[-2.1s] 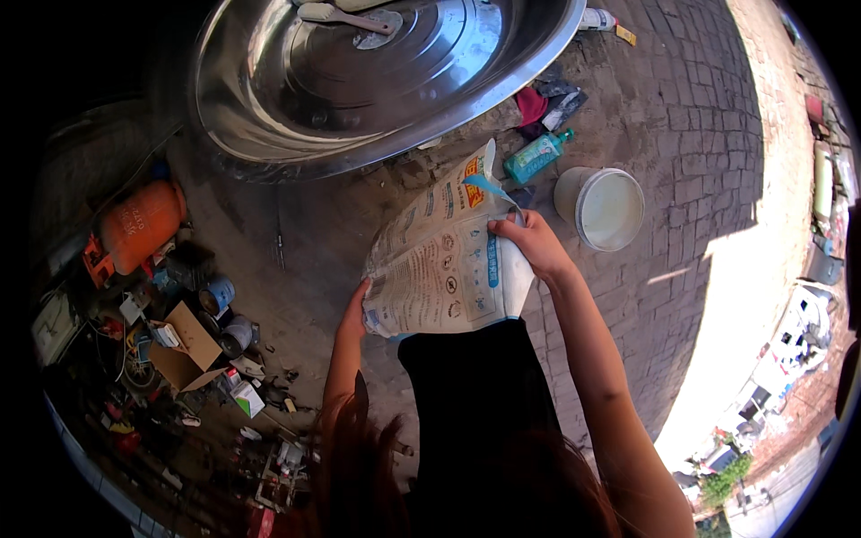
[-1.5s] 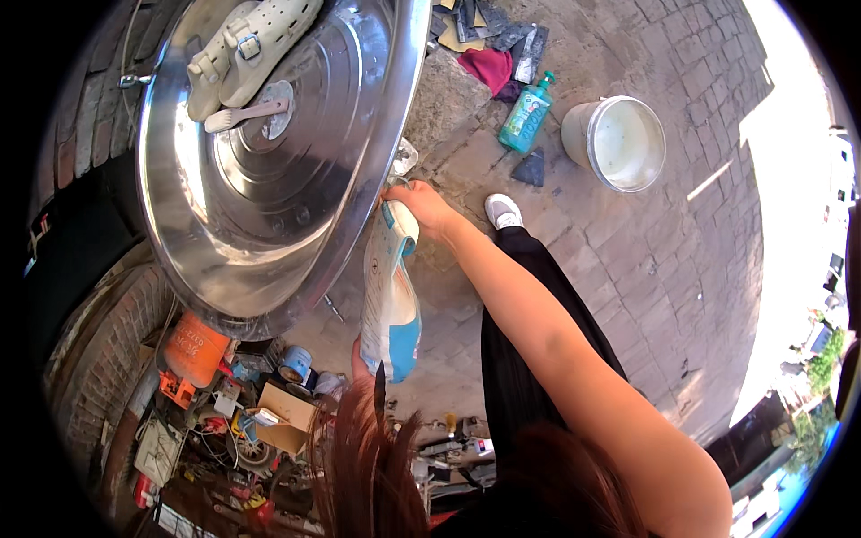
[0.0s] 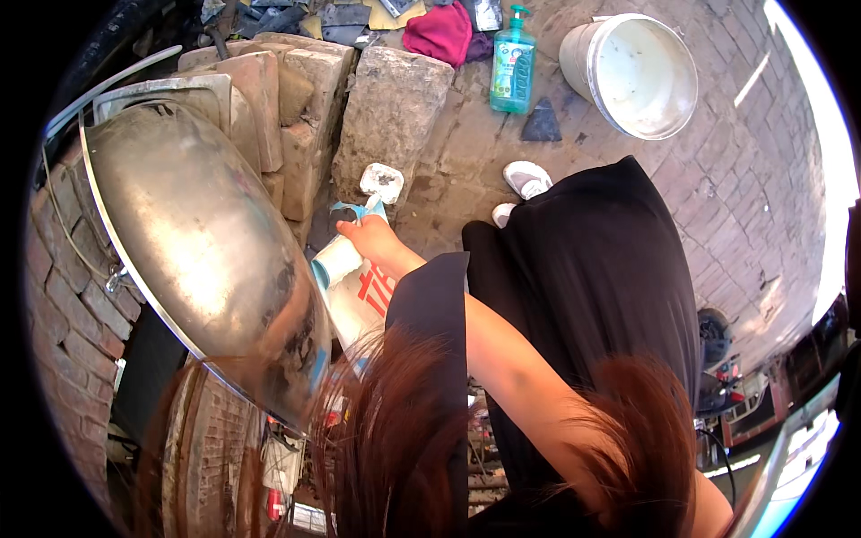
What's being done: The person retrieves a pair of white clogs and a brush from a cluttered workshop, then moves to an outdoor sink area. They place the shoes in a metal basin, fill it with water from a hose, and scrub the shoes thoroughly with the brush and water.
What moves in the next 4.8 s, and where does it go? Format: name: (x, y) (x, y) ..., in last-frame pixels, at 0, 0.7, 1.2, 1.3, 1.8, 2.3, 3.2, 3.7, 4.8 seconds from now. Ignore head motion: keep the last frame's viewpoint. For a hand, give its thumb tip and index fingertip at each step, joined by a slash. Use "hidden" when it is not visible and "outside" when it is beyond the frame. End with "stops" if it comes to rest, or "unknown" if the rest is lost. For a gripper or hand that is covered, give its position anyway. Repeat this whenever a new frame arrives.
white and blue detergent bag: (358, 293) (363, 293) (386, 318) (386, 317) (390, 314) (378, 309) (438, 311) (559, 267) (668, 243)
right hand: (337, 225)/(344, 239) (346, 220)/(352, 236) (344, 225)/(352, 238) (346, 225)/(354, 239) (346, 227)/(357, 241) (341, 233)/(357, 244) (412, 314)/(430, 310) (616, 308)/(607, 299) (368, 445)/(386, 373)

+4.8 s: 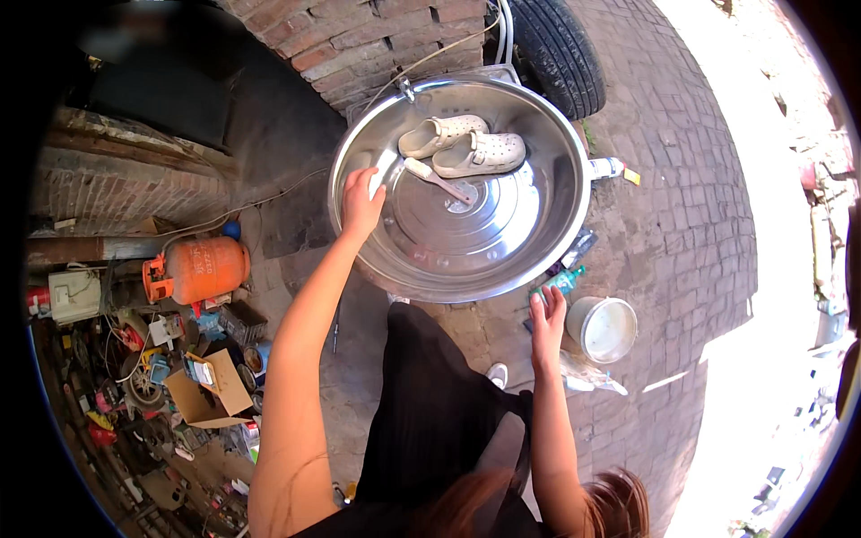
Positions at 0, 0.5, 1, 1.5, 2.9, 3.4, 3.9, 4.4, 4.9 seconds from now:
pink scrub brush: (436, 180) (436, 180) (429, 183) (428, 196) (424, 136) (438, 124) (420, 148) (463, 164) (454, 158)
white clog with buckle: (441, 133) (441, 133) (441, 133) (450, 142) (411, 160) (408, 170) (399, 155) (400, 161) (406, 166)
left hand: (380, 187)/(374, 168) (414, 103)/(414, 95) (420, 94)/(415, 89) (419, 168)/(416, 139) (401, 154)/(421, 153) (427, 168)/(429, 168) (396, 140)/(413, 143) (407, 161)/(416, 165) (398, 161)/(410, 165)
right hand: (535, 296)/(553, 286) (459, 223)/(479, 211) (440, 200)/(447, 189) (442, 216)/(451, 212) (429, 146)/(431, 142) (442, 135)/(445, 134) (426, 164)/(429, 158) (465, 176)/(471, 176) (454, 171)/(461, 168)

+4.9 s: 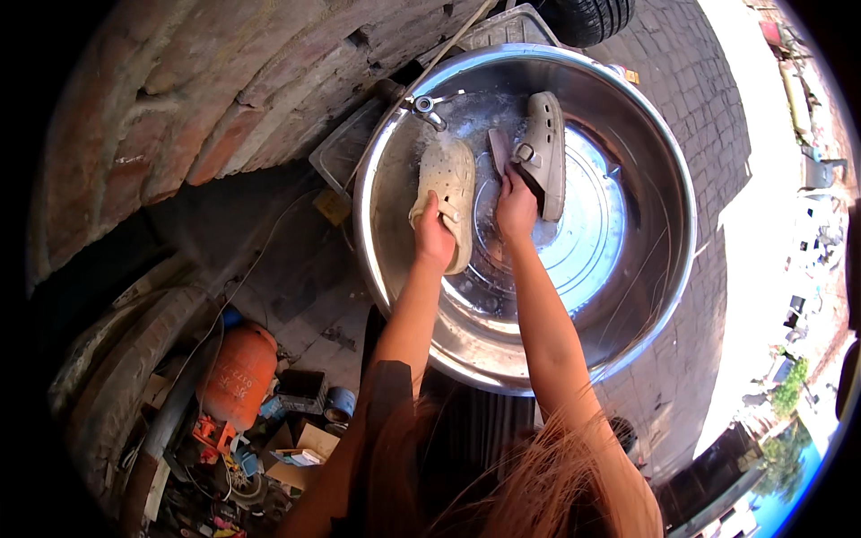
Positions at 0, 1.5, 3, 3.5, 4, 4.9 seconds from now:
pink scrub brush: (502, 160) (470, 212) (477, 179) (480, 200) (488, 149) (486, 200)
white clog with buckle: (445, 195) (455, 199) (452, 207) (457, 199) (452, 196) (477, 200)
left hand: (432, 193)/(442, 185) (424, 196)/(445, 187) (470, 211)/(460, 196) (424, 200)/(453, 189) (468, 230)/(463, 216) (482, 257)/(470, 242)
right hand: (508, 178)/(511, 167) (493, 236)/(490, 217) (492, 196)/(487, 187) (500, 220)/(493, 202) (496, 179)/(497, 155) (490, 221)/(489, 204)

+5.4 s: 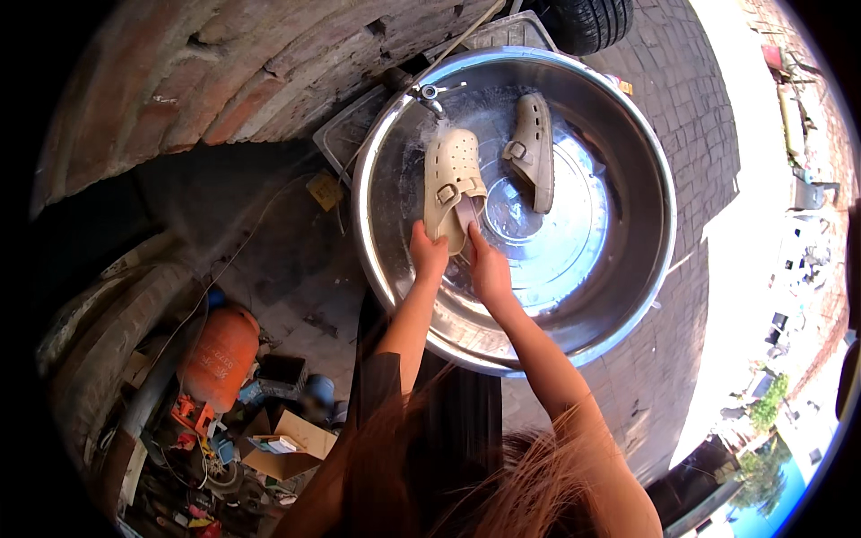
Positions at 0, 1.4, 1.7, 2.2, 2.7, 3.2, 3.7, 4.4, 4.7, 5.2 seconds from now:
pink scrub brush: (467, 218) (590, 320) (578, 313) (510, 251) (510, 267) (568, 328) (614, 330) (574, 243) (551, 189) (525, 210)
white clog with buckle: (453, 183) (445, 181) (445, 181) (445, 181) (445, 181) (445, 181) (448, 149) (511, 157) (497, 171) (499, 185)
left hand: (444, 236)/(434, 223) (429, 303)/(426, 285) (468, 340)/(465, 318) (459, 357)/(450, 332) (460, 356)/(450, 333) (458, 334)/(458, 318) (419, 155)/(436, 151) (479, 156)/(492, 151) (506, 162)/(510, 155) (512, 207)/(511, 184)
right hand: (476, 252)/(474, 232) (590, 337)/(589, 306) (580, 323)/(578, 308) (509, 272)/(511, 256) (515, 276)/(510, 264) (568, 339)/(569, 330) (610, 354)/(614, 336) (575, 275)/(575, 248) (545, 228)/(560, 202) (537, 245)/(544, 221)

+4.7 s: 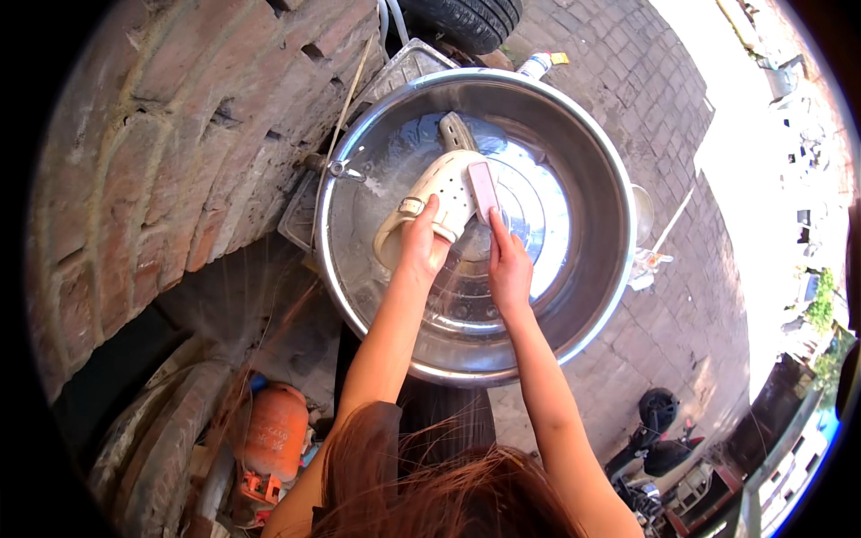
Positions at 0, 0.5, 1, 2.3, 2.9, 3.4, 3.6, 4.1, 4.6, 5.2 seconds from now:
pink scrub brush: (487, 202) (465, 232) (515, 204) (517, 190) (472, 234) (475, 258) (528, 198) (537, 177) (497, 180) (498, 185)
white clog with buckle: (433, 204) (438, 217) (439, 219) (467, 224) (464, 214) (462, 207) (473, 227) (481, 235) (462, 243) (455, 232)
left hand: (436, 194)/(443, 184) (456, 232)/(451, 210) (451, 232)/(445, 211) (451, 212)/(463, 207) (428, 207)/(468, 197) (428, 205)/(468, 194) (435, 215)/(479, 205) (486, 254)/(483, 234) (432, 213)/(452, 210) (436, 225)/(445, 221)
right hand: (495, 240)/(498, 210) (489, 259)/(488, 235) (523, 243)/(524, 222) (518, 235)/(518, 211) (488, 268)/(490, 247) (491, 287)/(490, 265) (527, 236)/(534, 214) (524, 208)/(543, 182) (497, 235)/(497, 208) (499, 235)/(501, 210)

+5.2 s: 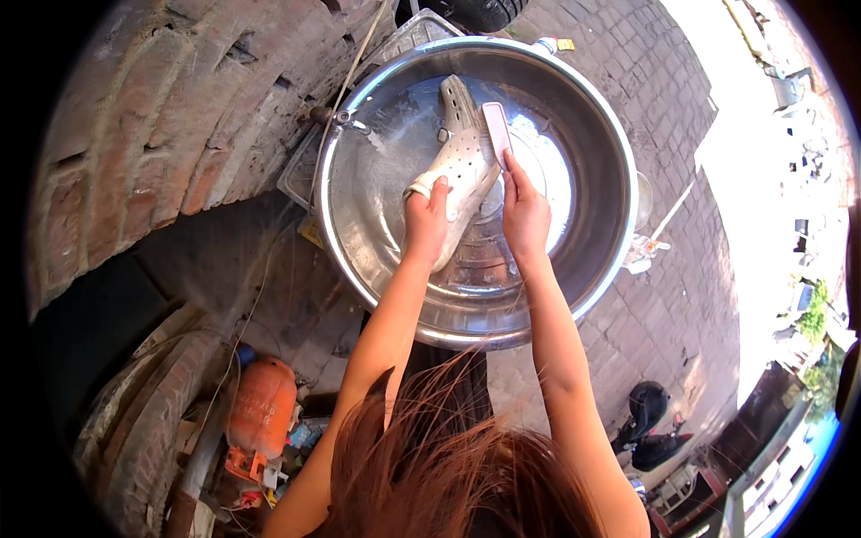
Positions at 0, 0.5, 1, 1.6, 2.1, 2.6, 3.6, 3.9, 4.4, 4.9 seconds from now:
pink scrub brush: (500, 141) (466, 224) (508, 142) (469, 214) (466, 177) (464, 216) (451, 84) (359, 94) (367, 83) (498, 119)
white clog with buckle: (455, 188) (450, 156) (474, 186) (476, 163) (492, 162) (464, 158) (426, 200) (430, 188) (437, 188) (439, 198)
left hand: (436, 179)/(444, 178) (421, 161)/(434, 159) (439, 169)/(451, 168) (428, 155)/(461, 153) (435, 156)/(463, 154) (443, 160)/(451, 155) (421, 203)/(419, 192) (405, 211)/(415, 208) (399, 218)/(410, 208) (412, 233)/(428, 205)
right hand: (500, 191)/(502, 167) (483, 248)/(484, 222) (506, 202)/(510, 177) (476, 245)/(479, 218) (478, 234)/(480, 206) (480, 245)/(482, 218) (435, 120)/(458, 97) (359, 123)/(368, 108) (368, 113)/(378, 112) (469, 153)/(484, 147)

